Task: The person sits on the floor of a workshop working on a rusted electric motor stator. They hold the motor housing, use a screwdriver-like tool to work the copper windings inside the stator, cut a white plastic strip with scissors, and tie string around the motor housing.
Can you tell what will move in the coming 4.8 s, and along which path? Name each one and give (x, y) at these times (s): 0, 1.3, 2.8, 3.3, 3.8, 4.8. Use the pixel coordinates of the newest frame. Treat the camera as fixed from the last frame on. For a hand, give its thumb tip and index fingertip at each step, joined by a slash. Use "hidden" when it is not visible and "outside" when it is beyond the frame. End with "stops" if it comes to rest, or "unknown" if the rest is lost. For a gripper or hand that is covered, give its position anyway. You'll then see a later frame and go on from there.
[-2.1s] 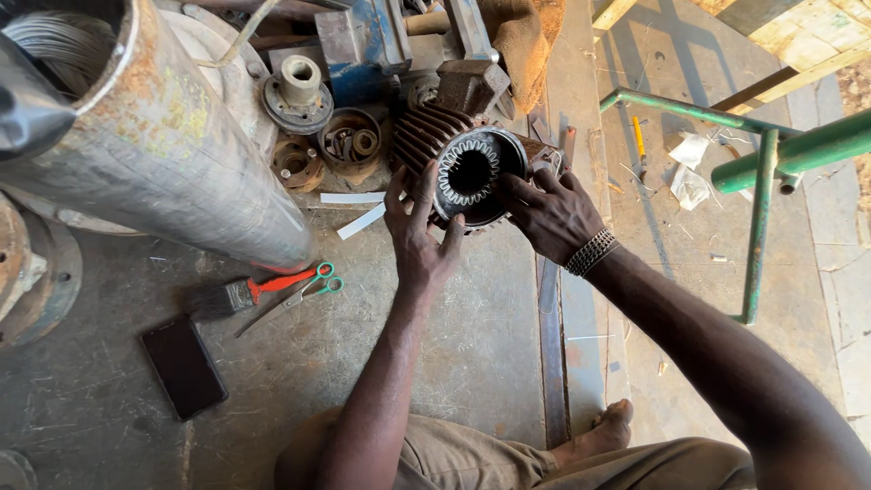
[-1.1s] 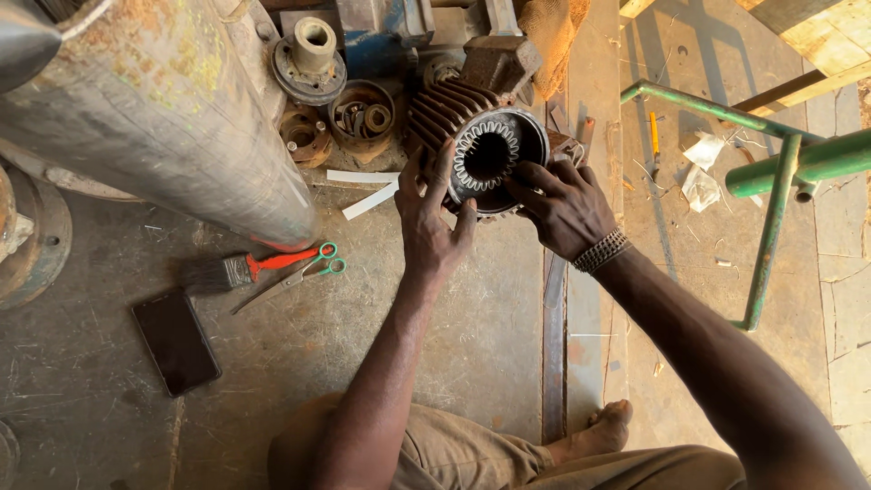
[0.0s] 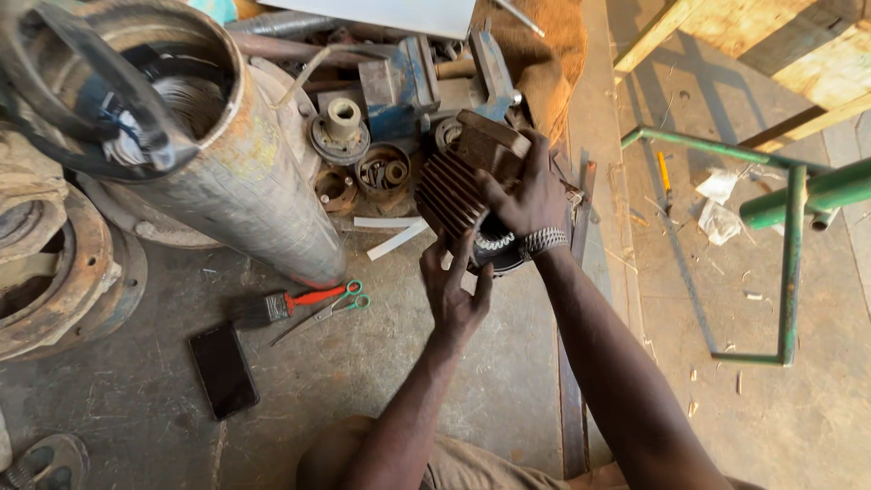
rusted finned motor stator housing: (474, 193) (500, 245) (509, 258) stops
white string: hidden hidden hidden hidden (416, 111) (477, 178)
left hand: (490, 264)/(464, 226) (471, 278)/(451, 269) (462, 257)/(435, 221) (471, 252)/(413, 214) (457, 246)/(406, 206) (459, 246)/(435, 215)
right hand: (480, 175)/(528, 131) (542, 246)/(562, 205) unknown

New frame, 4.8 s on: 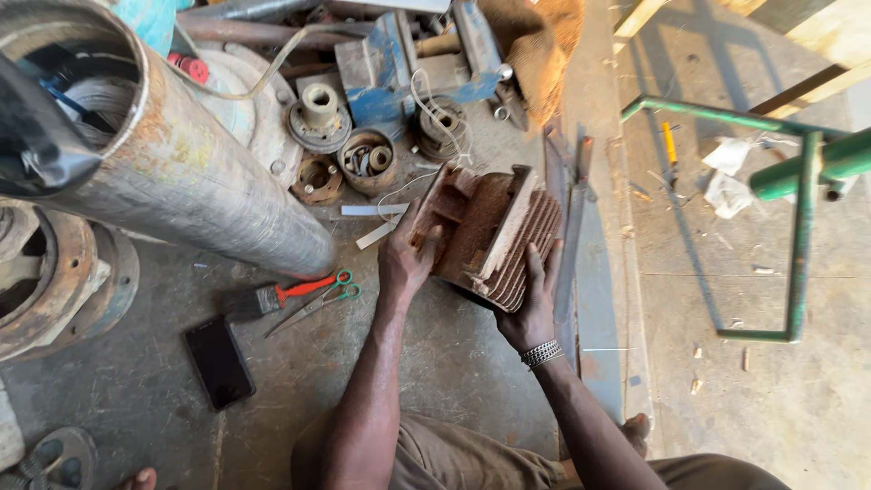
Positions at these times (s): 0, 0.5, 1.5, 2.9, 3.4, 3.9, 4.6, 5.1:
rusted finned motor stator housing: (487, 234) (491, 233) (502, 193) (508, 195) (518, 200) (503, 173) stops
left hand: (441, 226)/(416, 195) (437, 244)/(413, 223) (450, 213)/(444, 210) (466, 220)/(459, 222) (497, 202)/(435, 146) (485, 181)/(440, 129) (495, 160)/(443, 114) (293, 296)/(290, 287)
right hand: (493, 294)/(536, 244) (523, 279)/(531, 207) (553, 189)/(510, 131) (546, 193)/(506, 133) (538, 188)/(498, 134) (531, 150)/(503, 118) (534, 140)/(522, 113) (537, 256)/(555, 196)

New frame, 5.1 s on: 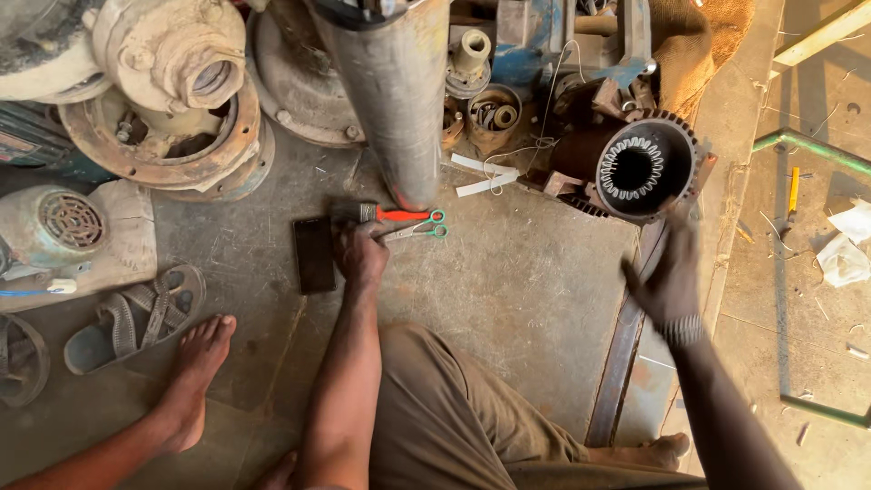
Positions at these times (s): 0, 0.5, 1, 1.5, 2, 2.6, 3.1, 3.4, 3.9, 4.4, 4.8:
rusted finned motor stator housing: (626, 161) (626, 161) (626, 161) (633, 162) (631, 160) (631, 159) (632, 157) (632, 158) (630, 160) (628, 162) (601, 147)
green-handled scissors: (411, 230) (439, 247) (674, 288) (694, 219) (683, 221) (685, 235) (691, 212) (692, 221) (795, 250) (694, 304) (736, 315)
left hand: (382, 231)/(382, 223) (416, 250)/(419, 250) (602, 207)/(599, 167) (588, 204)/(582, 188) (591, 204)/(581, 187) (590, 206)/(580, 185) (589, 203)/(583, 186) (589, 203)/(582, 189) (590, 206)/(578, 181) (639, 189)/(634, 181) (603, 174)/(598, 170)
right hand: (626, 261)/(667, 205) (571, 330)/(579, 289) (671, 326)/(676, 272) (728, 251)/(693, 225) (719, 261)/(690, 230) (704, 278)/(692, 235) (727, 239)/(692, 216) (713, 247)/(701, 228) (772, 275)/(777, 260) (681, 331)/(690, 318) (709, 332)/(719, 315)

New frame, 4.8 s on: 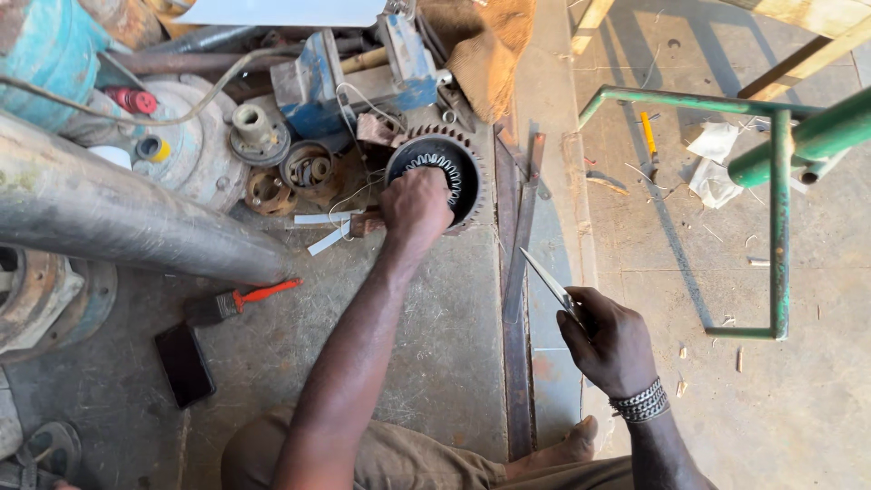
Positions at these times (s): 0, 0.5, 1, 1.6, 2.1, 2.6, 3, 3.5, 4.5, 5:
rusted finned motor stator housing: (425, 170) (425, 176) (443, 183) (437, 180) (441, 179) (450, 178) (445, 179) (444, 178) (442, 178) (448, 181)
green-handled scissors: (563, 297) (594, 279) (523, 240) (522, 226) (519, 221) (507, 215) (508, 220) (509, 225) (502, 221) (498, 222)
left hand: (440, 193)/(434, 191) (448, 221)/(410, 180) (405, 230)/(399, 215) (416, 230)/(406, 212) stops
right hand: (563, 316)/(570, 296) (587, 302)/(600, 268) (539, 270)/(527, 237) (539, 250)/(521, 225) (537, 236)/(518, 220) (525, 224)/(505, 205) (533, 243)/(509, 221) (535, 244)/(513, 225) (534, 234)/(507, 215) (527, 247)/(503, 214)

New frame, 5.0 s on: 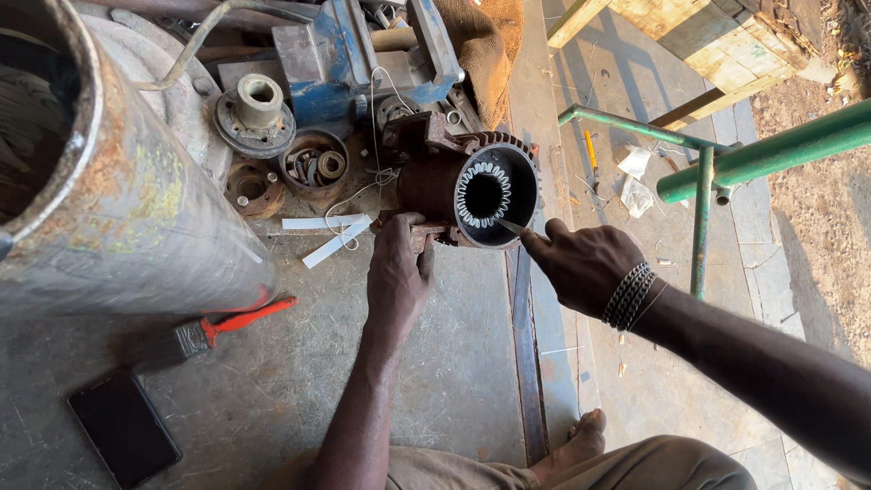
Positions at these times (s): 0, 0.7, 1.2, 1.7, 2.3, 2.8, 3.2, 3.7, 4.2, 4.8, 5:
green-handled scissors: (523, 233) (532, 240) (532, 255) (527, 256) (513, 243) (528, 246) (514, 244) (503, 241) (507, 254) stops
right hand: (556, 258)/(526, 225) (567, 259)/(535, 231) (548, 282)/(529, 250) (544, 278)/(525, 248) (547, 275)/(517, 238) (557, 273)/(526, 239) (555, 274)/(519, 240) (527, 273)/(511, 237) (520, 286)/(501, 246) (527, 291)/(506, 248) (528, 292)/(508, 248)

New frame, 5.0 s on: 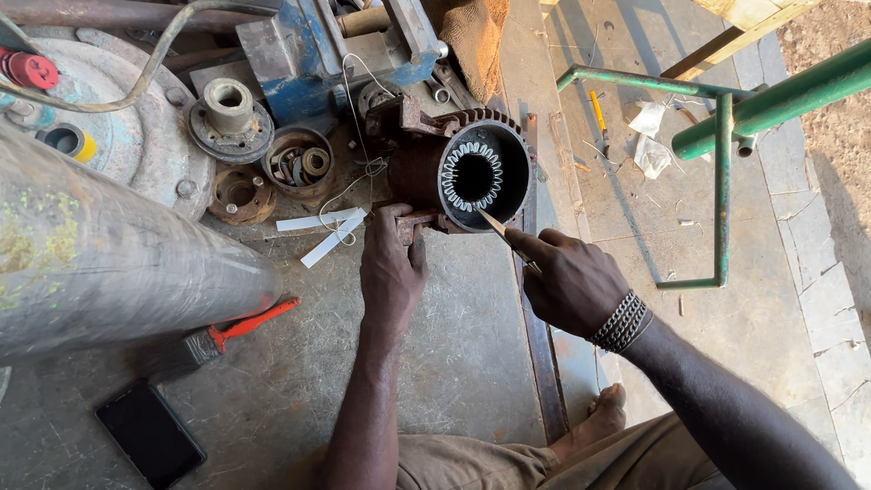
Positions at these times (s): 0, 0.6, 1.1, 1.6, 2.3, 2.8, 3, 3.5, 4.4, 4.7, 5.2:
green-handled scissors: (509, 238) (510, 239) (514, 241) (514, 236) (510, 242) (501, 228) (495, 224) (493, 223) (499, 233) (488, 230) (488, 240)
right hand: (530, 271)/(507, 228) (526, 270)/(505, 229) (532, 269)/(507, 231) (534, 259)/(510, 228) (529, 274)/(508, 235) (534, 256)/(509, 226) (506, 248)/(504, 221) (522, 261)/(497, 223) (524, 273)/(501, 229) (523, 260)/(495, 224) (512, 273)/(489, 236)

